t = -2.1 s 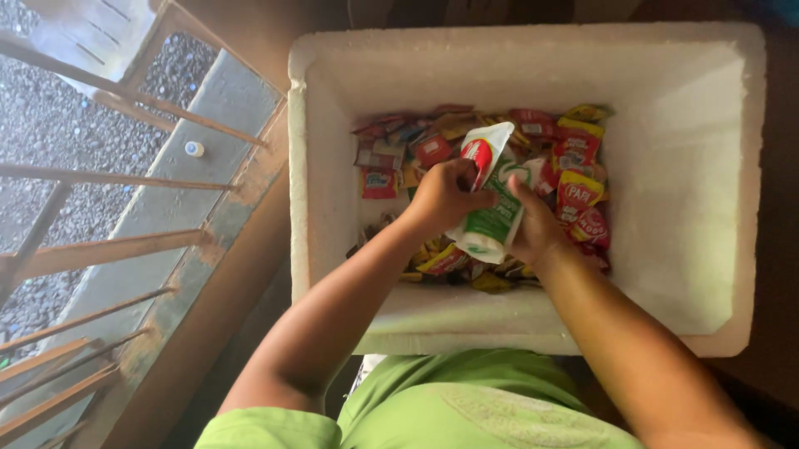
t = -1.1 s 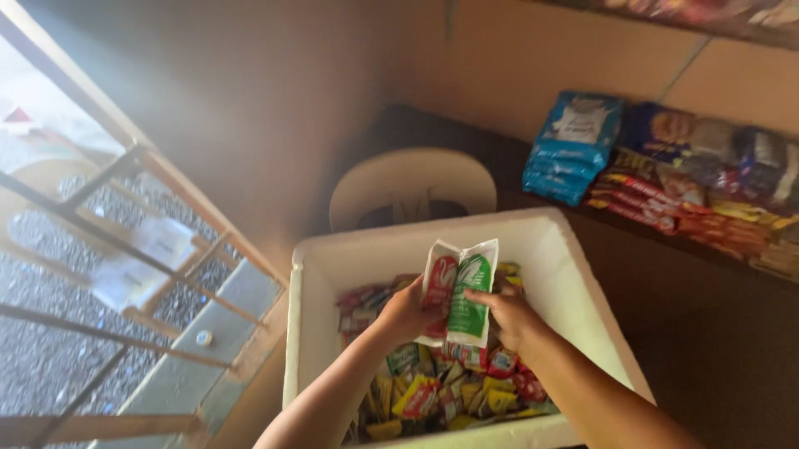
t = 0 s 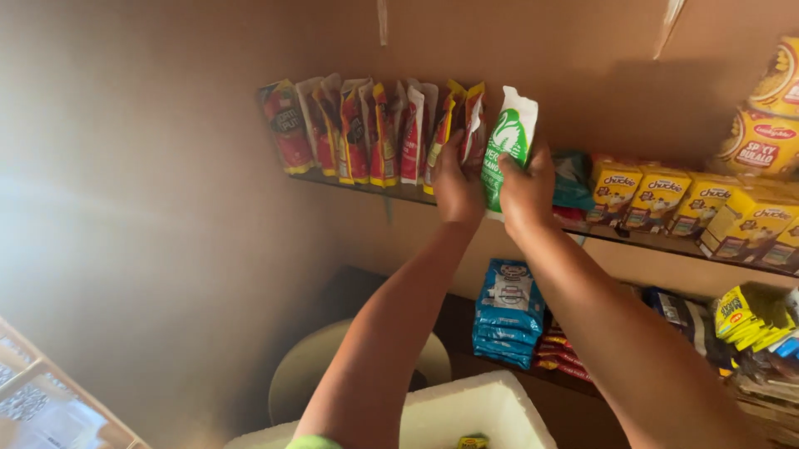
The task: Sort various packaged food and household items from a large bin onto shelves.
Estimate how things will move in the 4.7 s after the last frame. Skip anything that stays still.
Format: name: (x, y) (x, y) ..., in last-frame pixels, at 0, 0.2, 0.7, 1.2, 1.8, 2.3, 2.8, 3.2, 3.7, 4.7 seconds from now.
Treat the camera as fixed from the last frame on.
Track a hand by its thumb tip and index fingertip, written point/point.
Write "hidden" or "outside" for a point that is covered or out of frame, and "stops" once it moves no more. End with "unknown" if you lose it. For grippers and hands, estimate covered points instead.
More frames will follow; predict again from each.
green and white vinegar pouch: (507, 150) (511, 146) (567, 80) (517, 76) (485, 115) hidden hidden hidden hidden hidden
left hand: (472, 158)/(458, 131) (472, 160)/(452, 135) (472, 167)/(450, 153) (474, 179)/(454, 162) (472, 181)/(453, 172) (395, 388)/(391, 383) outside outside outside outside
right hand: (501, 157)/(514, 133) (505, 156)/(520, 130) (560, 86)/(583, 51) (514, 92)/(535, 72) (503, 104)/(530, 62) (438, 386)/(436, 357) outside outside outside outside

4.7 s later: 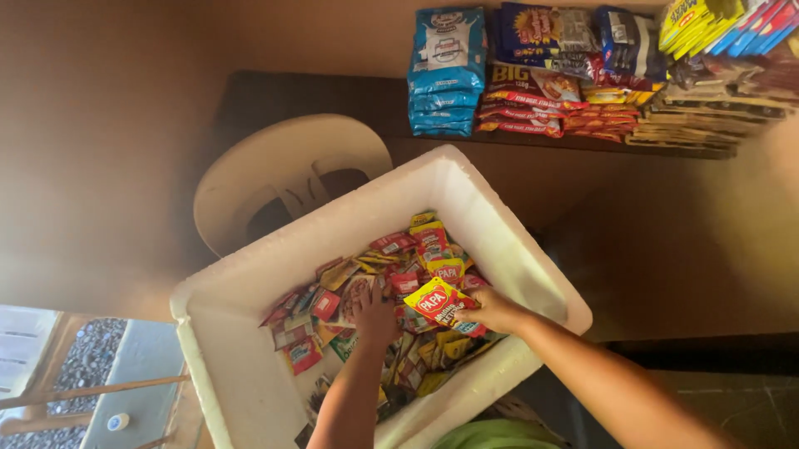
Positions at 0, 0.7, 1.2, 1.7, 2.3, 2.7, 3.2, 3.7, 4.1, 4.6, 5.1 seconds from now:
Papa banana ketchup pouch: (444, 307) (450, 325) (531, 179) outside outside outside hidden hidden hidden hidden hidden
Papa banana ketchup pouch: hidden (414, 358) (540, 172) outside outside outside hidden hidden hidden hidden hidden
Papa banana ketchup pouch: (446, 273) (446, 273) (446, 273) (446, 273) (446, 273) (446, 273) (446, 273) (446, 273) (446, 273) (446, 273) (479, 256)
left hand: (391, 313)/(388, 302) (427, 308)/(434, 292) (470, 198)/(484, 181) (518, 31)/(514, 22) outside outside outside (450, 136)/(450, 120) (428, 275)/(425, 276) (430, 302)/(399, 286) (471, 270)/(464, 263)
right hand: (456, 318)/(448, 309) (463, 326)/(444, 313) (536, 172)/(520, 171) outside outside outside outside (488, 124)/(477, 119) (456, 268)/(448, 262) (481, 272)/(479, 255) (472, 270)/(483, 220)

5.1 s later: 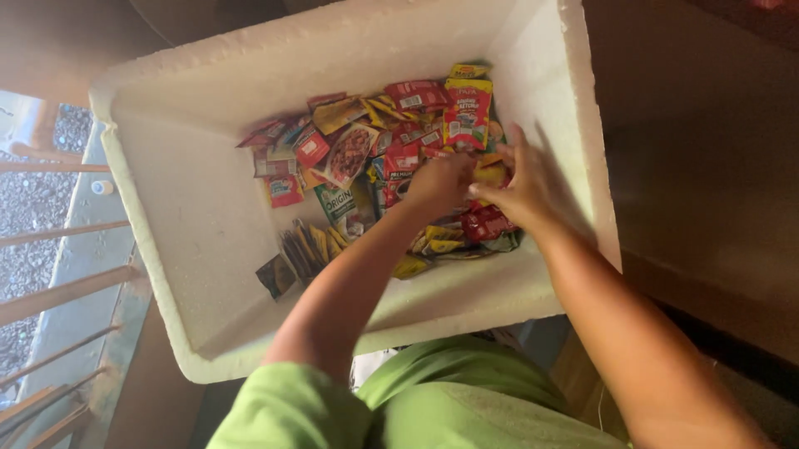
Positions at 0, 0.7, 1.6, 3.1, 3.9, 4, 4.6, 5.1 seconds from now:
Papa banana ketchup pouch: (487, 178) (494, 186) (498, 168) outside hidden hidden hidden hidden
Papa ketchup pouch with small logo: (467, 115) (467, 115) (495, 188) (471, 58) hidden hidden hidden hidden
left hand: (472, 187)/(467, 175) (436, 105)/(423, 112) (435, 186)/(424, 170) (461, 121)/(463, 61) unknown
right hand: (472, 191)/(514, 126) (482, 192)/(482, 178) (486, 187)/(482, 186) outside unknown

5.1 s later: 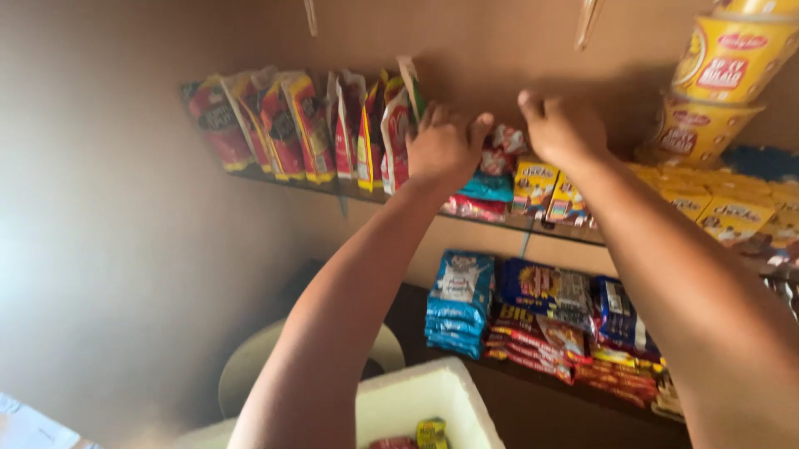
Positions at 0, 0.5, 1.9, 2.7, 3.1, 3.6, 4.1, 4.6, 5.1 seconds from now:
left hand: (487, 119)/(470, 111) (423, 301)/(425, 297) outside outside outside outside outside outside outside
right hand: (520, 96)/(540, 122) (456, 284)/(447, 280) outside outside outside outside outside outside outside

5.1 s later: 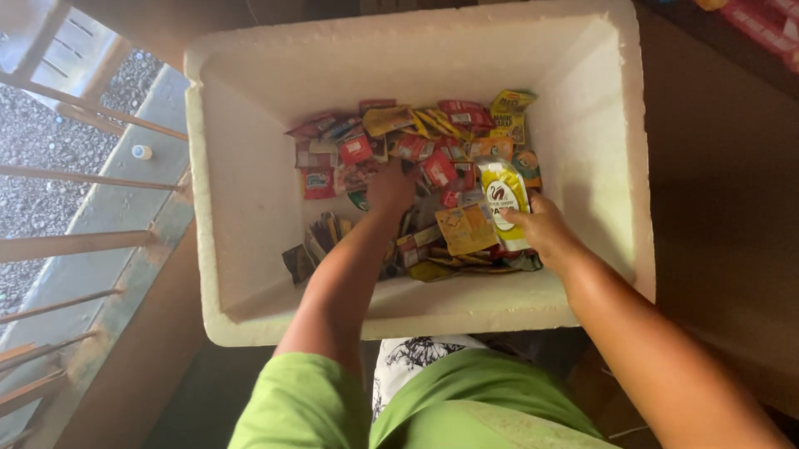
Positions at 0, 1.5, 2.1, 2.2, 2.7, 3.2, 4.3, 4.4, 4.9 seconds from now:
yellow and white patis pouch: (506, 205) (523, 162) (536, 155) (534, 155) (517, 165) hidden hidden hidden (458, 252)
blue, yellow and red sauce pouch: hidden (518, 213) (526, 206) (525, 206) (514, 218) (486, 114) (483, 72) (465, 98) hidden
green Datu Puti pouch: hidden hidden hidden hidden (434, 197) (512, 194) (480, 150) (467, 158) (421, 240)
left hand: (412, 176)/(400, 168) (427, 173)/(423, 148) (419, 173)/(430, 149) (410, 172)/(414, 147) (425, 193)/(421, 180) (480, 290)/(540, 282) (486, 149)/(473, 105) (472, 151)/(460, 122) (429, 200)/(433, 189)
right hand: (502, 212)/(501, 204) (512, 212)/(509, 195) (522, 201)/(518, 185) (520, 202)/(516, 186) (510, 213)/(504, 195) (522, 192)/(510, 163) (527, 128)/(501, 116) (518, 139)/(484, 137) (455, 222)/(448, 207)

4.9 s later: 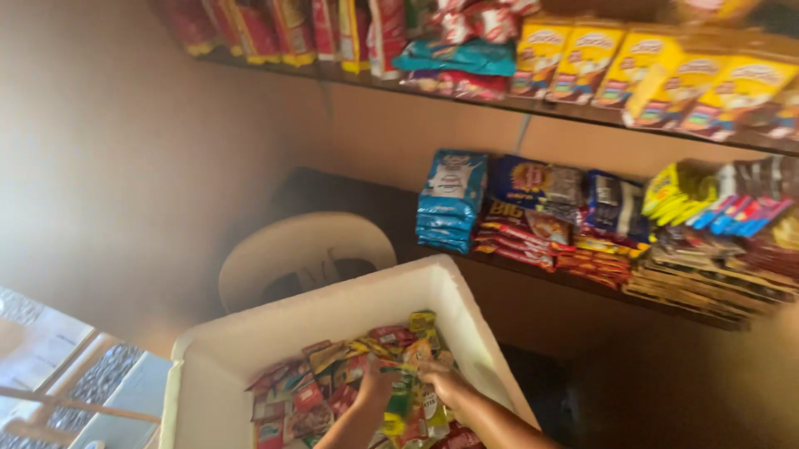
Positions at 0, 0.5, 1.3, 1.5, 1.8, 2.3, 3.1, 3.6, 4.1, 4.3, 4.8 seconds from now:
yellow and white patis pouch: (432, 402) (428, 375) stops
green Datu Puti pouch: (398, 399) hidden hidden hidden hidden hidden hidden hidden (511, 343) (511, 343) hidden
yellow Chuckie drink cartons: (705, 90) (705, 90) (705, 90) (705, 90) (705, 90) (717, 83) (719, 73) (766, 65) outside (766, 118) (412, 299)
yellow Chuckie drink cartons: hidden outside outside outside outside outside outside outside outside outside (480, 284)
left hand: (396, 360)/(399, 352) (403, 368)/(406, 355) (663, 114)/(661, 32) (687, 39)/outside (711, 16)/outside (723, 98)/(706, 33) (711, 121)/(718, 49) (736, 112)/(743, 57) (797, 108)/outside (719, 155)/(732, 86) (438, 308)/(414, 286)
right hand: (421, 373)/(413, 363) (436, 319)/(426, 313) (792, 35)/outside outside outside (739, 131)/(747, 52) (749, 101)/(777, 47) (732, 102)/(767, 47) outside (790, 119)/(798, 92) (469, 298)/(487, 274)

